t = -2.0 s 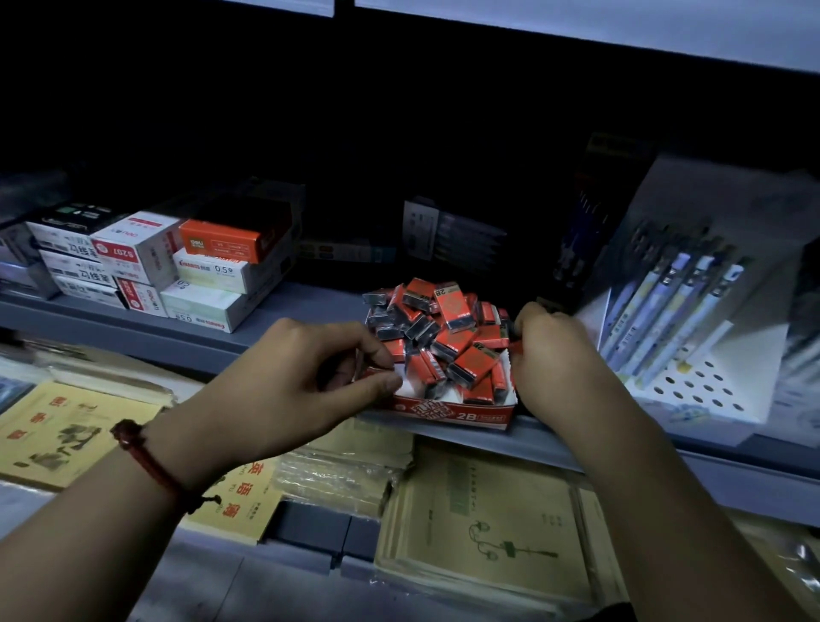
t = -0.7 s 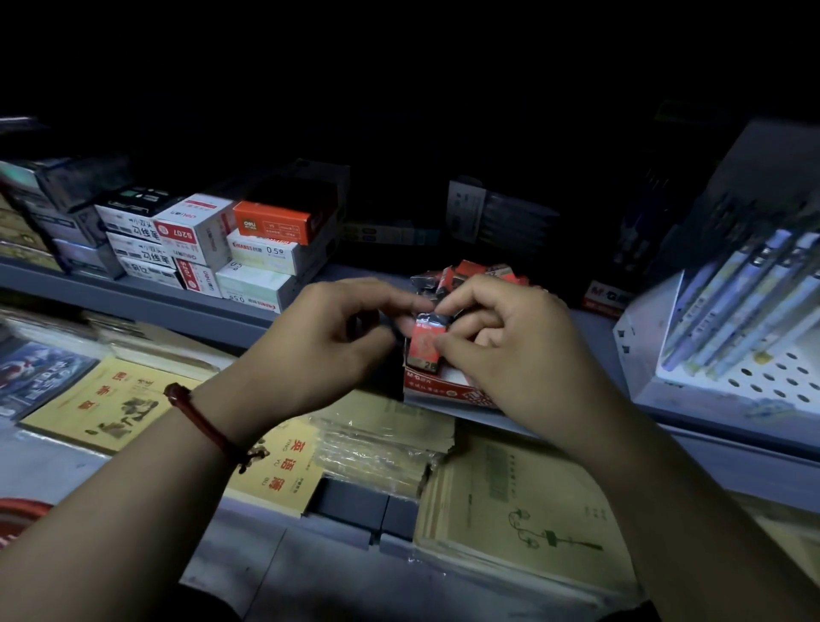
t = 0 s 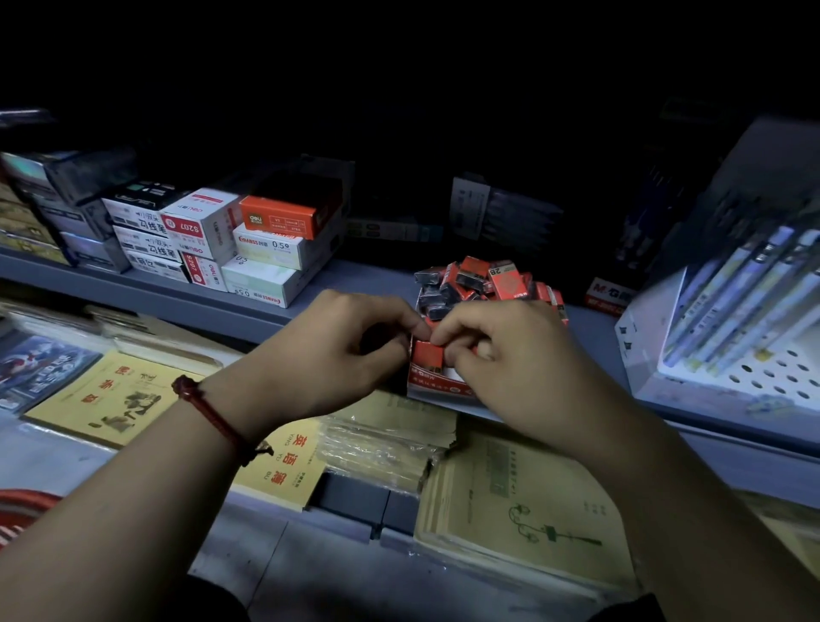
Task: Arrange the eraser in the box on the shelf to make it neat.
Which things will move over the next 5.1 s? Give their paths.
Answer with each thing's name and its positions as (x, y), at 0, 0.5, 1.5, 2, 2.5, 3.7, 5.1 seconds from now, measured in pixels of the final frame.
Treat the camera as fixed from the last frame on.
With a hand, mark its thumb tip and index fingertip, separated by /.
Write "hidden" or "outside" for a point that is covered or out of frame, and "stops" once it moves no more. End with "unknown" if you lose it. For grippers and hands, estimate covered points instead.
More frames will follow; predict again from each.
red-sleeved black eraser: hidden hidden (579, 279) (488, 289) (454, 298) (429, 345) (433, 339)
left hand: (407, 341)/(432, 342) (447, 318)/(453, 325) (493, 332)/(503, 330) (486, 336)/(473, 257) (473, 320)/(453, 288) (447, 359)/(439, 323) (487, 341)/(474, 271)
right hand: (458, 343)/(432, 349) (521, 289)/(501, 278) (591, 267)/(596, 268) (503, 286)/(511, 293) (479, 293)/(482, 280) (501, 312)/(485, 314) (498, 301)/(487, 273)

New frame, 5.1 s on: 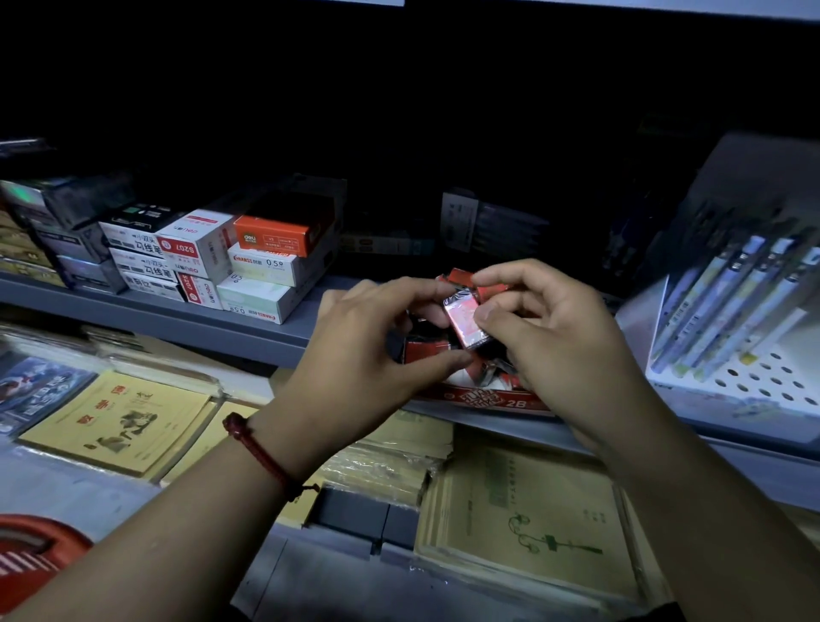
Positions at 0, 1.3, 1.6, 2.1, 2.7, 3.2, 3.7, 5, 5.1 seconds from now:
red-sleeved black eraser: (465, 318) (451, 376) (451, 376) (451, 376) hidden hidden hidden hidden hidden
red-sleeved black eraser: hidden (482, 364) (477, 362) (473, 357) (455, 316) (459, 345) (450, 372) stops
left hand: (476, 352)/(462, 285) (415, 332)/(438, 337) (431, 339)/(433, 346) (432, 343)/(433, 339) (472, 352)/(453, 286) (465, 369)/(465, 309) (401, 336)/(435, 309) (438, 347)/(444, 323) (433, 341)/(442, 317)
right hand: (487, 313)/(475, 286) (481, 323)/(482, 352) (483, 347)/(503, 370) (476, 346)/(497, 369) (471, 302)/(467, 326) (470, 329)/(472, 321) (453, 348)/(457, 361) (490, 306)/(510, 293) (488, 309)/(507, 297)

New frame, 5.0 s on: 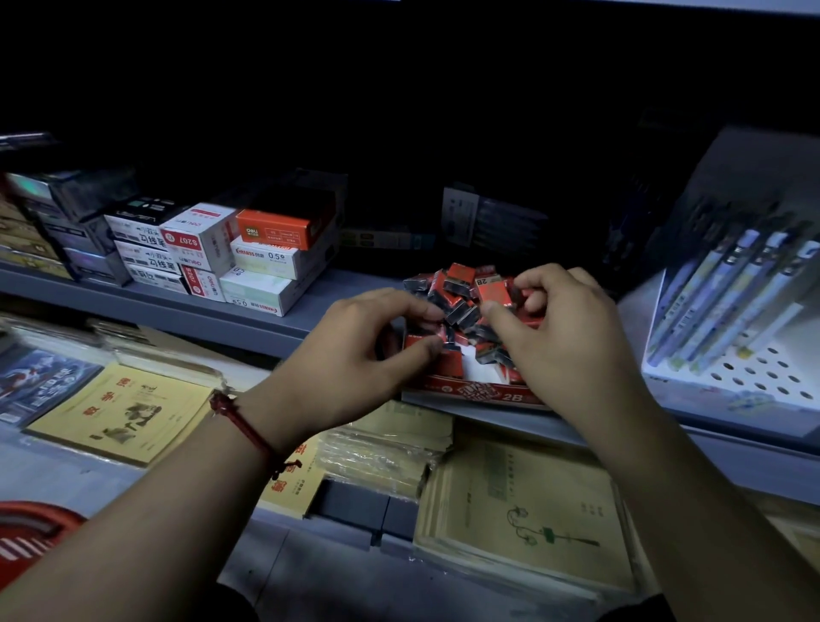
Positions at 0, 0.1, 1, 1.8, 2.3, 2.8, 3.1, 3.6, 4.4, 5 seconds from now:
red-sleeved black eraser: (495, 294) (493, 295) (450, 310) (449, 350) (448, 358) stops
red-sleeved black eraser: hidden hidden hidden hidden (512, 348) (519, 341) (509, 327) (476, 325) (478, 361) (476, 374)
left hand: (436, 339)/(442, 316) (432, 333)/(441, 310) (431, 324)/(431, 305) (428, 344)/(447, 322) (446, 347)/(449, 335) (456, 341)/(472, 330) (506, 347)/(485, 328) (459, 309)/(452, 294) (432, 298)/(442, 307) (444, 311)/(451, 323)
right hand: (488, 300)/(508, 287) (486, 302)/(506, 290) (467, 309)/(473, 290) (460, 334)/(455, 331) (521, 320)/(519, 325) (506, 348)/(530, 335) (520, 311)/(526, 309) (488, 334)/(497, 307) (488, 342)/(495, 343) (497, 348)/(489, 365)

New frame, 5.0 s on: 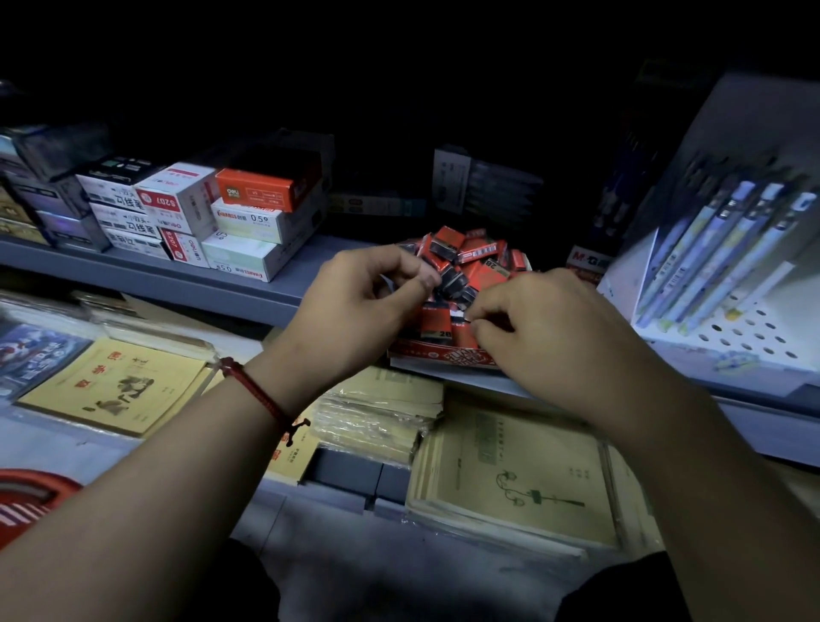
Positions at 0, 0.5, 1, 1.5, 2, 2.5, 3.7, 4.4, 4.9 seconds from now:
red-sleeved black eraser: (486, 278) (486, 278) (484, 275) (480, 286) (465, 273) (458, 276) (465, 330) stops
left hand: (432, 272)/(438, 285) (433, 285)/(441, 293) (442, 287)/(452, 291) (454, 299)/(458, 279) (442, 285)/(446, 268) (451, 283)/(450, 254) (442, 300)/(462, 275) (440, 295)/(450, 296) (442, 297)/(451, 298)
right hand: (485, 310)/(477, 328) (486, 312)/(475, 325) (480, 279)/(493, 254) (487, 269)/(489, 264) (480, 269)/(492, 273) (465, 296)/(468, 292) (470, 316)/(467, 320) (481, 268)/(483, 257) (477, 267)/(487, 239)

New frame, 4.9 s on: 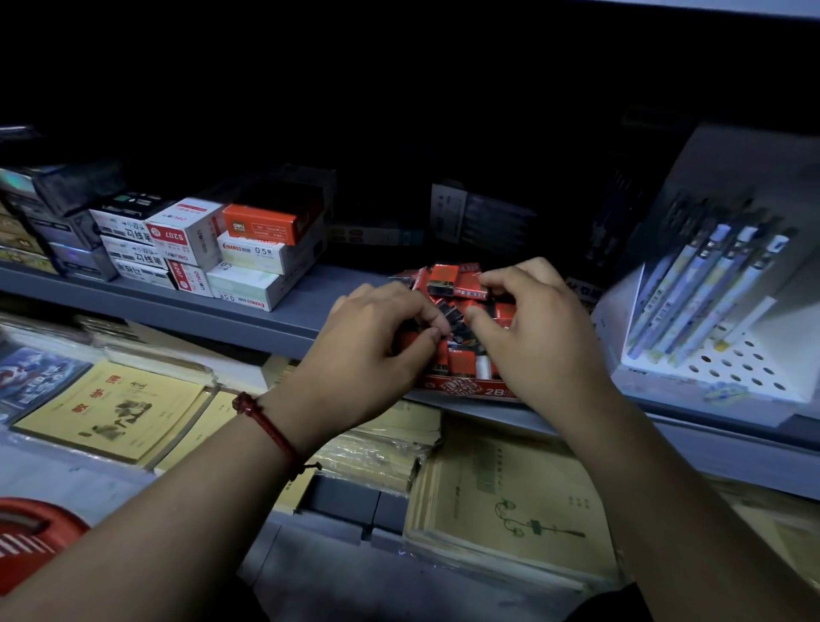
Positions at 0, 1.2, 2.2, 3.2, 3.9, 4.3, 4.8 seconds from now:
red-sleeved black eraser: (475, 310) (454, 278) (452, 353) (462, 356) (457, 351) stops
left hand: (439, 329)/(447, 329) (456, 298)/(434, 252) (418, 332)/(445, 323) (440, 401)/(429, 322) (433, 402)/(435, 321) (494, 368)/(473, 329) (496, 391)/(487, 341)
right hand: (473, 299)/(482, 271) (472, 294)/(478, 283) (463, 339)/(459, 334) (475, 347)/(461, 335) (512, 316)/(477, 312) (504, 345)/(501, 338) (483, 360)/(494, 351)

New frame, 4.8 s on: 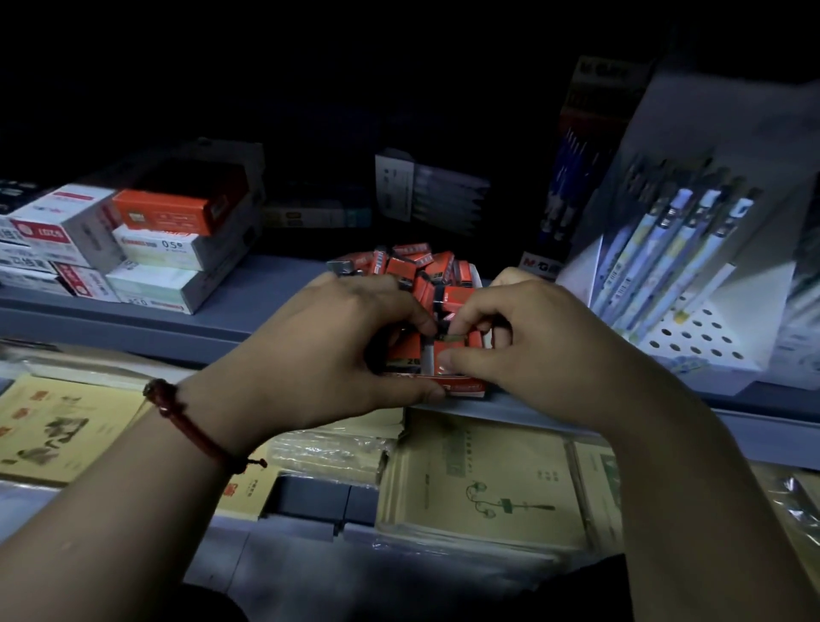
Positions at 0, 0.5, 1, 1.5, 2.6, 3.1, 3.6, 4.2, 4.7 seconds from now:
red-sleeved black eraser: (448, 359) (449, 359) (450, 360) (447, 357) (414, 283) (441, 335) (436, 363) stops
red-sleeved black eraser: hidden (425, 293) (377, 320) (381, 328) (377, 331) (377, 331) (380, 335) (375, 278) (417, 289)
left hand: (447, 392)/(438, 333) (418, 306)/(423, 288) (368, 304)/(383, 298) (373, 310)/(386, 303) (402, 275)/(397, 241) (382, 282)/(394, 279) (373, 317)/(380, 295) (356, 271)/(370, 242) (403, 337)/(402, 289)
right hand: (434, 355)/(447, 344) (446, 286)/(445, 288) (452, 343)/(450, 344) (438, 346)/(451, 343) (436, 282)/(447, 299) (442, 325)/(454, 311) (439, 343)/(442, 359) (404, 304)/(401, 298) (449, 268)/(449, 265)

